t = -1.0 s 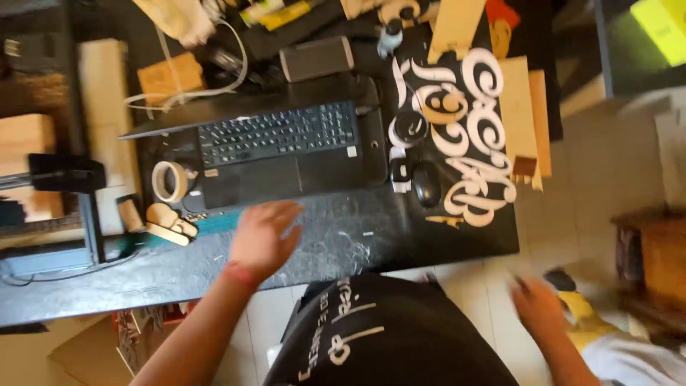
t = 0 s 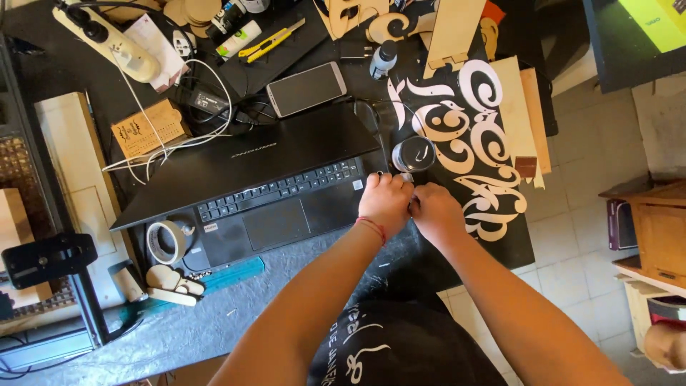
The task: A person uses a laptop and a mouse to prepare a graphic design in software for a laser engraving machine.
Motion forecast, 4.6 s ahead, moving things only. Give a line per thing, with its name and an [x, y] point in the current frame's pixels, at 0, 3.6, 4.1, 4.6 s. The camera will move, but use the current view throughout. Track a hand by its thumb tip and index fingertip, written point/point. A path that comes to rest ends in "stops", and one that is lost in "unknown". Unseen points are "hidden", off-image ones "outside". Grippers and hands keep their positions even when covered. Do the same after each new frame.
black computer mouse: [426, 200] hidden hidden [436, 211]
black earbud case with white paper slip: [401, 184] [412, 201] stops
right hand: [416, 202]/[417, 203] [381, 281]/[378, 274] [361, 277]/[357, 270] [340, 288]/[337, 285]

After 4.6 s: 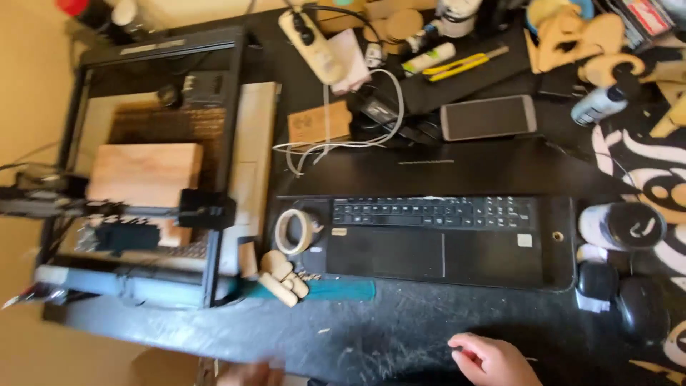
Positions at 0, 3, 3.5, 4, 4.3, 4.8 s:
black computer mouse: [643, 309] [643, 309] [639, 300] [636, 291] [633, 285] [628, 286]
pale pink jar with black lid: [620, 226] [613, 91] [616, 95] [620, 101] stops
small dark bottle with blue label: [601, 103] [601, 103] [549, 115] [571, 108] stops
right hand: [456, 355]/[450, 349] [594, 117]/[629, 71] [534, 139]/[547, 91] [560, 165]/[617, 119] [592, 299]/[613, 276] [608, 319]/[630, 298]

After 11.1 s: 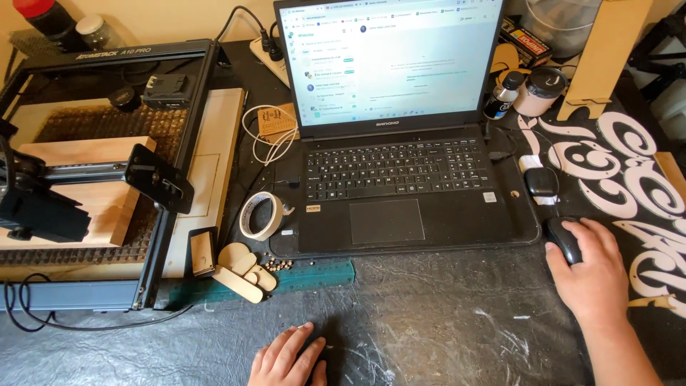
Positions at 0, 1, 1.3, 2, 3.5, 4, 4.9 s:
right hand: [552, 247]/[564, 226] [551, 248]/[564, 226] [553, 249]/[565, 227] [553, 248]/[564, 226] [555, 248]/[564, 224] [560, 246]/[571, 223] [565, 251]/[569, 228]

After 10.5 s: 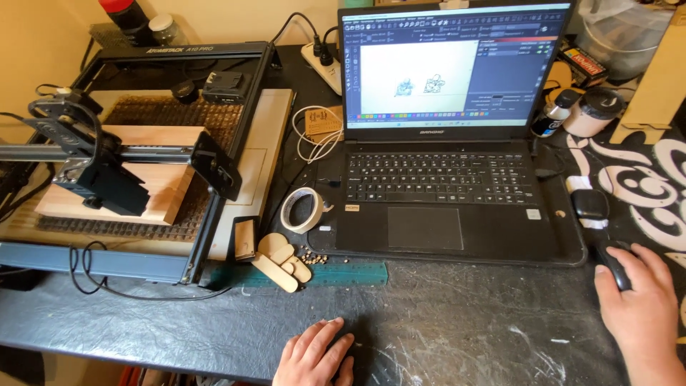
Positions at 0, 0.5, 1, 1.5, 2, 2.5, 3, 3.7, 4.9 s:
right hand: [603, 269]/[611, 249] [607, 272]/[611, 253] [603, 272]/[607, 253] [605, 272]/[614, 249] [608, 271]/[615, 250] [609, 269]/[615, 249] [606, 270]/[615, 247] [598, 268]/[607, 248] [548, 191]/[538, 180]

